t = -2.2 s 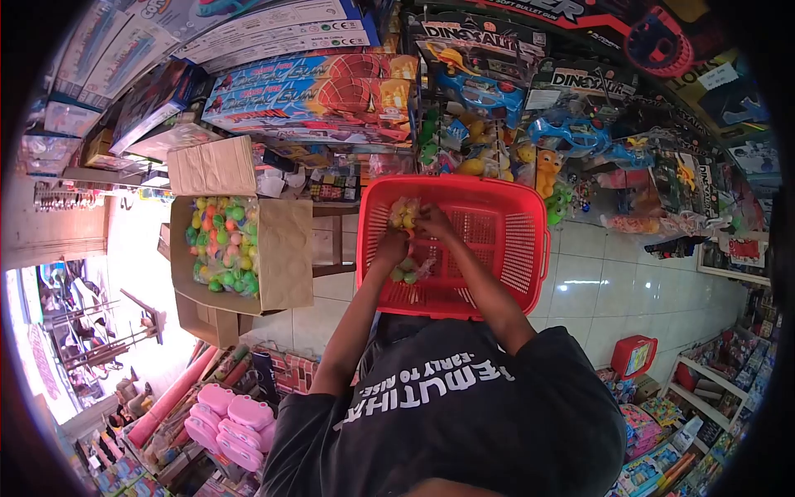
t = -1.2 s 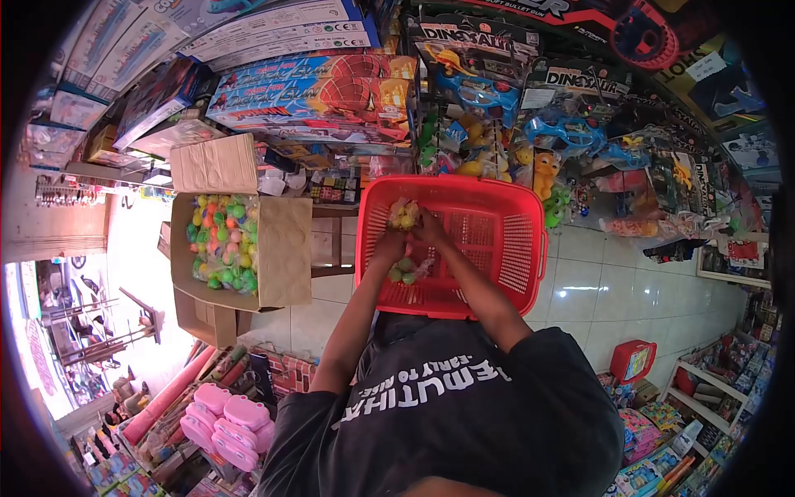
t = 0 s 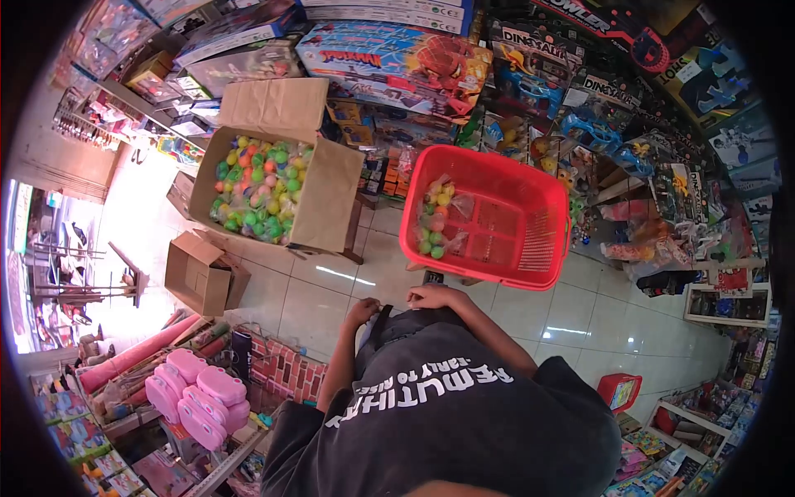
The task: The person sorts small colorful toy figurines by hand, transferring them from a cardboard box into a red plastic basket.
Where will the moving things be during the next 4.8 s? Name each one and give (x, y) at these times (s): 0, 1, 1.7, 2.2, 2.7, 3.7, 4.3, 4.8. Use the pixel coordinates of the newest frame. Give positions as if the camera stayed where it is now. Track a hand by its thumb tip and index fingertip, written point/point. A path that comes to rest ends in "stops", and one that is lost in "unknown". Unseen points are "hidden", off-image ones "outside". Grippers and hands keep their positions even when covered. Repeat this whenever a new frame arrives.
left hand: (377, 305)/(380, 305) (307, 339)/(310, 336) (231, 202)/(233, 195) (260, 201)/(263, 189) (265, 215)/(268, 189) (264, 201)/(262, 195) (261, 199)/(260, 195) (246, 190)/(253, 183)
right hand: (411, 307)/(410, 301) (343, 297)/(350, 292) (279, 219)/(283, 204) (280, 216)/(287, 209) (268, 194)/(277, 199) (300, 218)/(302, 205) (292, 205)/(295, 199) (274, 213)/(279, 209)

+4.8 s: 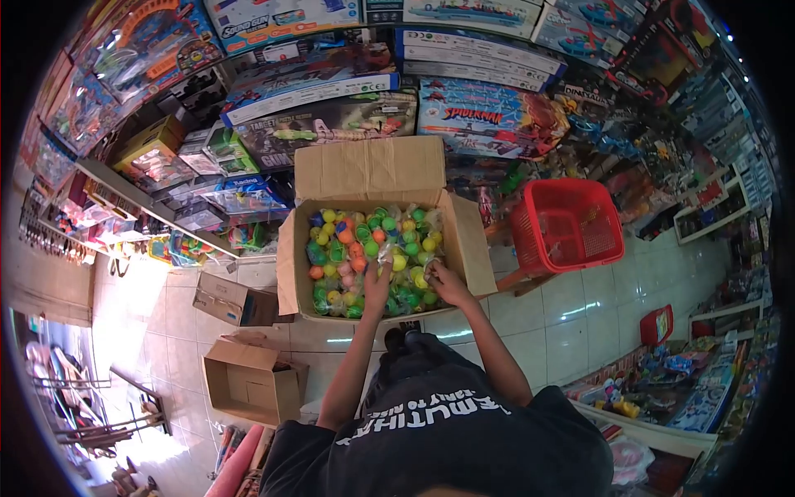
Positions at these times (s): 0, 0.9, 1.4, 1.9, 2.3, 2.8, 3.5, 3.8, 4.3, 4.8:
bag of yellow toys: (394, 261) (523, 293) (574, 299) (575, 232) (561, 219) (550, 223) (550, 229) (550, 229) (537, 235) (536, 236)
bag of yellow toys: (421, 276) (536, 303) (586, 307) (596, 244) (560, 246) (544, 257) (552, 257) stops
left hand: (390, 263)/(385, 256) (519, 286)/(524, 280) (572, 294)/(573, 293) (572, 231)/(565, 232) (559, 214)/(553, 214) (549, 219)/(542, 220) (551, 226)/(545, 223) (546, 222)/(541, 217) (534, 233)/(531, 230) (526, 237)/(526, 234)
right hand: (426, 278)/(428, 273) (539, 304)/(539, 289) (590, 306)/(592, 303) (599, 246)/(601, 244) (561, 248)/(558, 246) (553, 266)/(539, 260) (555, 229)/(545, 218) (554, 232)/(545, 226) (536, 243)/(533, 233) (538, 238)/(536, 234)

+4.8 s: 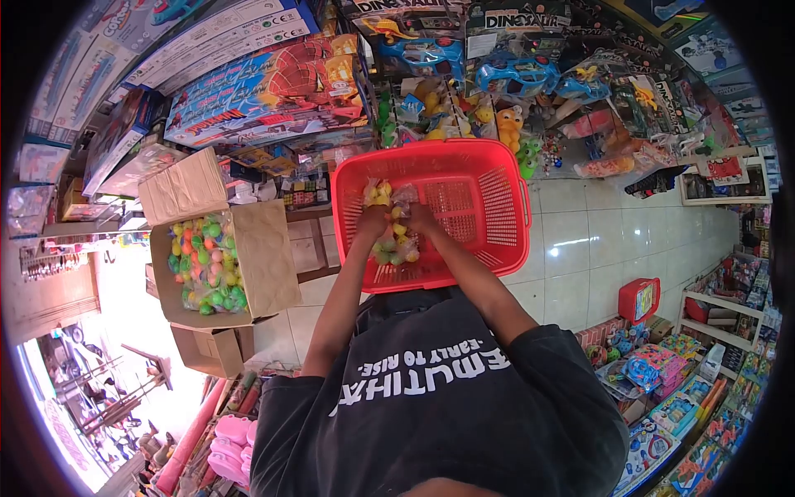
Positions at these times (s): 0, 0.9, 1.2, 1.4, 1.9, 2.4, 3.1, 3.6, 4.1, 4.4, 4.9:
left hand: (384, 218)/(389, 212) (383, 221)/(385, 216) (377, 227)/(385, 213) (366, 252)/(376, 243) (385, 324)/(386, 320) (372, 347)/(372, 344) (304, 366)/(306, 363) (218, 352)/(217, 345) (205, 288)/(204, 278) (214, 269)/(214, 261) (212, 269)/(212, 259)
right hand: (394, 223)/(403, 212) (403, 232)/(408, 215) (419, 239)/(423, 221) (422, 248)/(426, 234) (450, 316)/(448, 315) (438, 322)/(441, 321) (324, 343)/(330, 340) (225, 343)/(225, 337) (237, 273)/(237, 250) (248, 252)/(249, 246) (237, 266)/(238, 253)

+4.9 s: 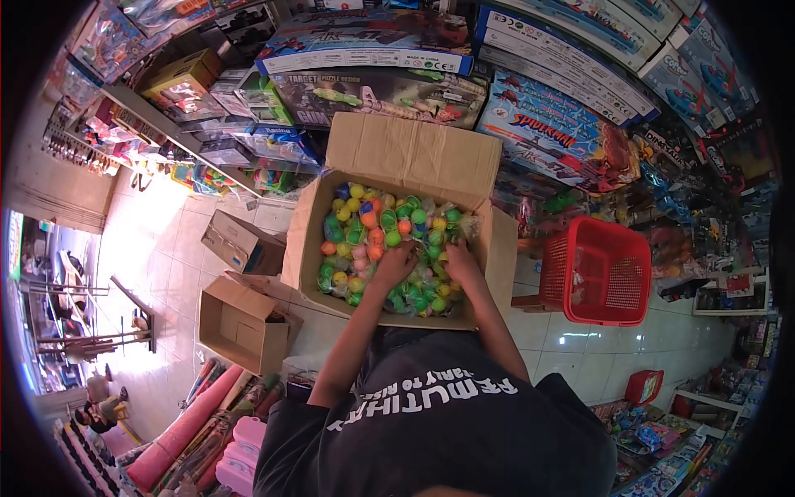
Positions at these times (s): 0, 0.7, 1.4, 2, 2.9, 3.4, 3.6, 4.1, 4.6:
bag of yellow toys: hidden (406, 241) (398, 252) (456, 311) (571, 349) (590, 286) (591, 264) (575, 252) (572, 256)
bag of green toys: hidden (434, 240) (438, 266) (475, 320) (590, 362) (616, 303) (610, 278) (572, 250) (567, 250)
left hand: (416, 257)/(418, 246) (417, 249)/(403, 232) (401, 254)/(399, 247) (460, 300)/(473, 302) (581, 344)/(582, 343) (599, 276)/(594, 279) (598, 253)/(591, 252) (580, 241)/(571, 239) (577, 244)/(568, 240)
right hand: (444, 264)/(448, 252) (434, 250)/(440, 230) (435, 268)/(448, 255) (476, 323)/(485, 311) (595, 365)/(596, 364) (618, 308)/(619, 311) (612, 281)/(612, 282) (571, 252)/(574, 250) (564, 260)/(569, 253)

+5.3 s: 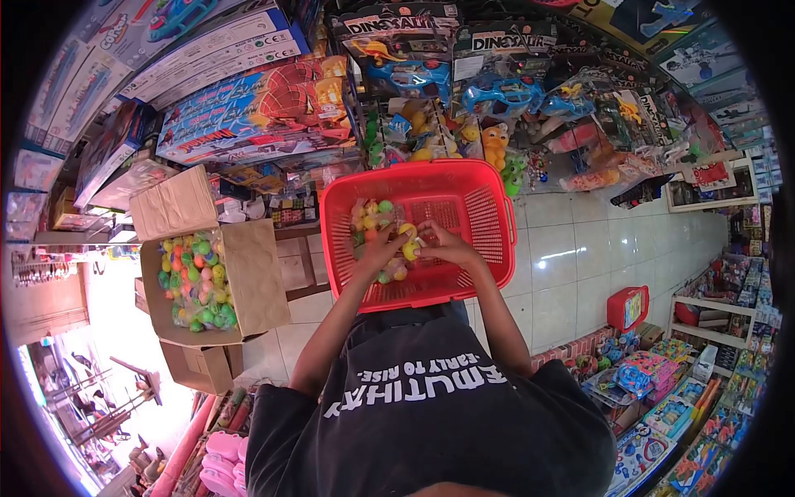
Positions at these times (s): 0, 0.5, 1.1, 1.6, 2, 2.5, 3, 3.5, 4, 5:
bag of yellow toys: (409, 241) (421, 255) (405, 267) (401, 267) (401, 266) stops
left hand: (406, 233)/(399, 228) (387, 245)/(388, 240) (385, 264)/(389, 261) (382, 265)/(392, 262) (384, 260)/(390, 251) (398, 331)/(406, 328) (384, 353)/(383, 347) (321, 377)/(323, 375) (255, 382)/(256, 374) (167, 301)/(166, 291)
right hand: (418, 250)/(420, 235) (427, 257)/(428, 250) (418, 271)/(417, 266) (414, 278)/(410, 270) (415, 279)/(414, 261) (465, 320)/(456, 316) (425, 334)/(426, 329) (367, 339)/(371, 336) (262, 375)/(265, 369) (179, 290)/(167, 280)

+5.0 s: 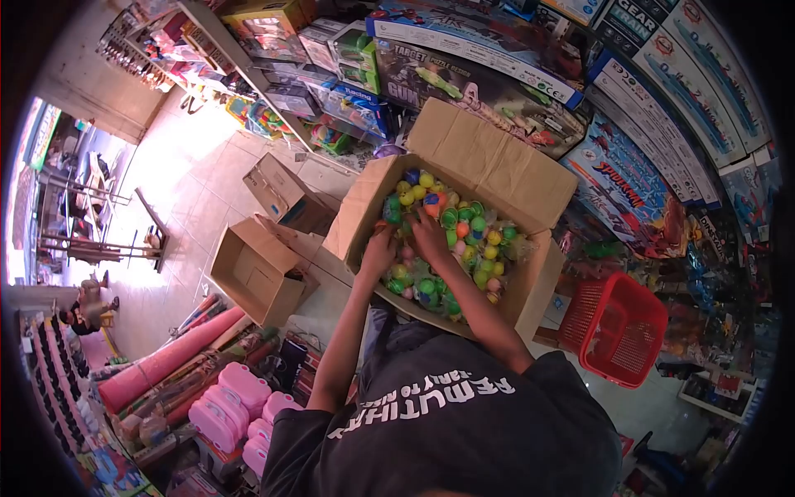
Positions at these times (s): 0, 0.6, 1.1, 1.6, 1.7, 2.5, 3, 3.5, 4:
bag of green and white toys: hidden (406, 241) (398, 240) (399, 234) (402, 235) (472, 326) (541, 387) (572, 386) (612, 336)
bag of orange toys: (434, 209) (434, 209) (433, 212) (435, 215) (436, 230) (494, 329) (554, 389) (581, 400) (622, 353)
left hand: (395, 238)/(397, 225) (416, 254)/(414, 226) (400, 230)/(393, 221) (394, 224)/(393, 219) (396, 230)/(407, 227) (479, 313)/(493, 311) (549, 377)/(554, 377) (581, 379)/(579, 378) (622, 325)/(616, 322)
right hand: (414, 237)/(408, 216) (417, 241)/(420, 225) (431, 217)/(436, 196) (441, 222)/(445, 212) (448, 234)/(450, 225) (496, 338)/(500, 320) (556, 393)/(565, 382) (587, 405)/(586, 401) (626, 358)/(629, 352)

